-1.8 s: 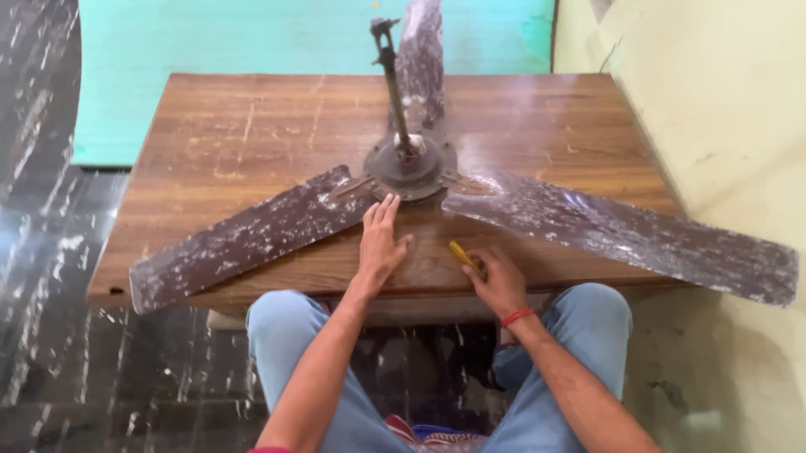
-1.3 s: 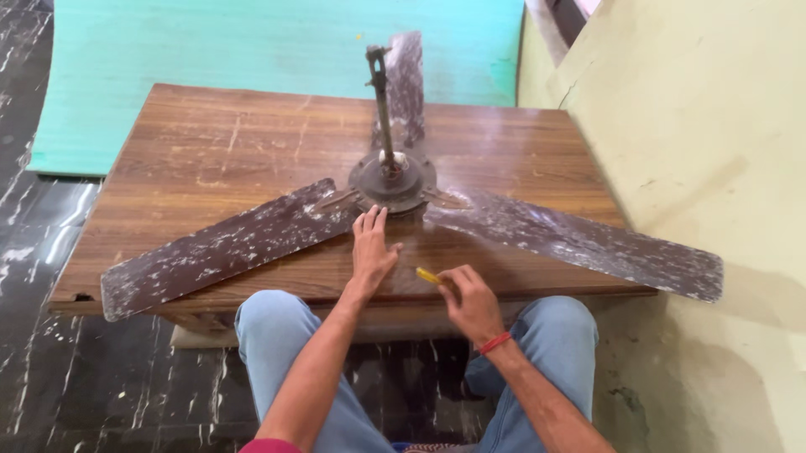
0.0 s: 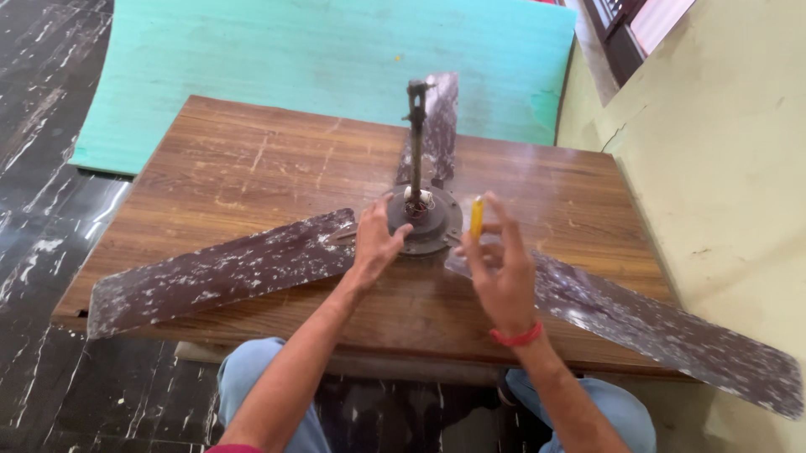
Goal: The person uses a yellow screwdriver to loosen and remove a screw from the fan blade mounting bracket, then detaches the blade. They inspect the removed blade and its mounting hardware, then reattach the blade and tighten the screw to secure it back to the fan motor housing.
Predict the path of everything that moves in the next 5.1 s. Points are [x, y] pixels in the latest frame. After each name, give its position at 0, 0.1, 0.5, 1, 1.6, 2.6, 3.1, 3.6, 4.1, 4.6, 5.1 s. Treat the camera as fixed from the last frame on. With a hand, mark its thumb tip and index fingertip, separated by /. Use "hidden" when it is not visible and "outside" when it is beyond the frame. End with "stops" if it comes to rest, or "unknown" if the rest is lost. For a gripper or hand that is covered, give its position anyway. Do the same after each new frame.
yellow screwdriver: [476, 221] [482, 206] [476, 194] [466, 191] [455, 191] [449, 192] [449, 190] [448, 192] [441, 190] stops
left hand: [410, 228]/[389, 193] [410, 217]/[390, 184] [409, 201]/[402, 163] [402, 190]/[394, 154] [403, 187]/[405, 157] [420, 227]/[407, 158] stops
right hand: [468, 236]/[486, 195] [472, 222]/[490, 180] [468, 198]/[487, 166] [464, 188]/[483, 167] [454, 190]/[460, 168] [451, 193]/[449, 172] [450, 192]/[448, 171] [448, 194]/[445, 175] [443, 188]/[441, 168] [444, 191]/[440, 179] [446, 185]/[447, 165]

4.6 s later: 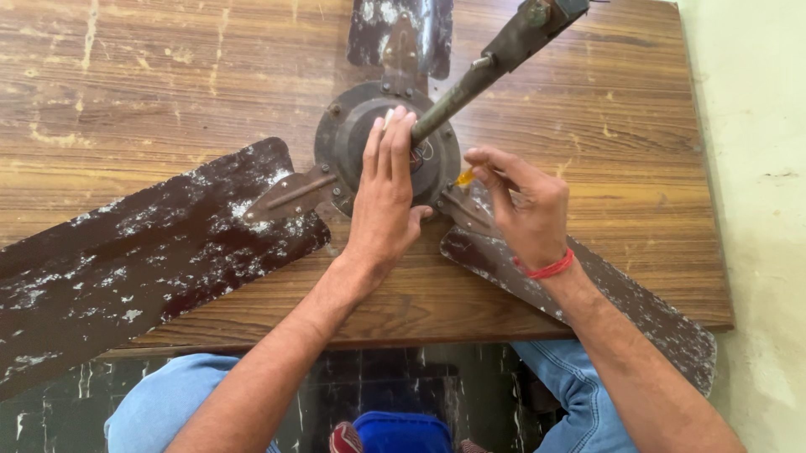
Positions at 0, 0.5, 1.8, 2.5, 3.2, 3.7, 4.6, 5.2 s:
right hand: [475, 170]/[470, 152] [479, 163]/[484, 133] [488, 163]/[491, 143] [488, 159]/[490, 147] [486, 167]/[488, 150] [494, 160]/[494, 142] stops

